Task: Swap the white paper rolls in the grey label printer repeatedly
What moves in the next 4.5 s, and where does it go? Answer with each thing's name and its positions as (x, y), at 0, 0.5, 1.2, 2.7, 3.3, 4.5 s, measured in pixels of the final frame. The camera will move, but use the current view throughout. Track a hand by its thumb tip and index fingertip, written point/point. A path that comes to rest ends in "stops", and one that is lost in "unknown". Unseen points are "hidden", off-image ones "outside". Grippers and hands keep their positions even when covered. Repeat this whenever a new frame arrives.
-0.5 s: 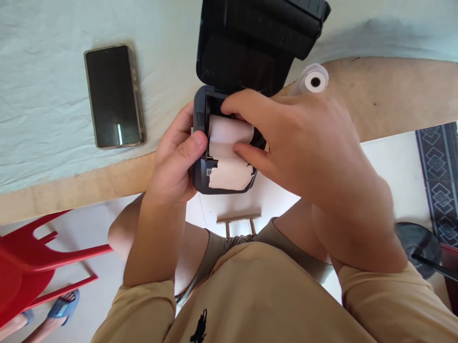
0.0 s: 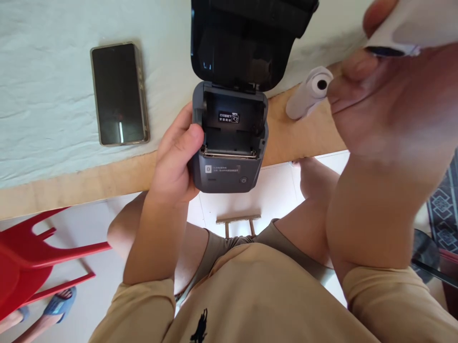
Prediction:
grey label printer: (230, 129) (232, 129) (233, 129) (224, 133) (219, 126) (227, 122)
thin white paper roll with wide black core: (294, 105) (365, 64) (309, 83) stops
thick white paper roll with narrow core: (309, 93) (309, 93) (310, 91) hidden (220, 134) (231, 147)
left hand: (194, 122)/(216, 96) (197, 122)/(218, 98) (199, 121)/(220, 98) (195, 124)/(211, 98) (193, 129)/(204, 99) (226, 161)/(209, 98)

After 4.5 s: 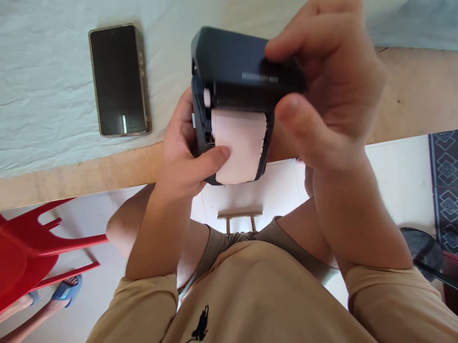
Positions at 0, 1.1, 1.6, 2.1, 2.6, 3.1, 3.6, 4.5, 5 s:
grey label printer: (236, 110) (235, 123) (235, 116) (237, 118) (231, 114) (237, 114) stops
thick white paper roll with narrow core: (239, 138) (239, 168) (235, 150) (240, 128) (346, 57) (419, 58) (407, 60) stops
left hand: (233, 153)/(217, 82) (181, 104)/(214, 77) (174, 103)/(208, 86) (211, 120)/(217, 74) (207, 124)/(209, 76) (209, 118)/(217, 72) (211, 116)/(223, 75) stops

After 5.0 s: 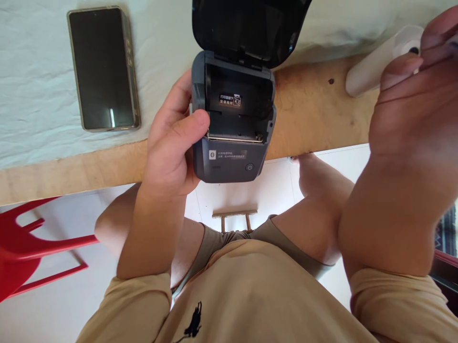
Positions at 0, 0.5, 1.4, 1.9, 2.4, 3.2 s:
thin white paper roll with wide black core: (323, 73) (333, 73) (231, 125) (238, 128) (231, 163) (236, 160)
left hand: (205, 110)/(216, 62) (206, 110)/(217, 63) (214, 129)/(204, 67) (236, 166)/(213, 63) (218, 144)/(204, 60) (178, 97)/(212, 59)

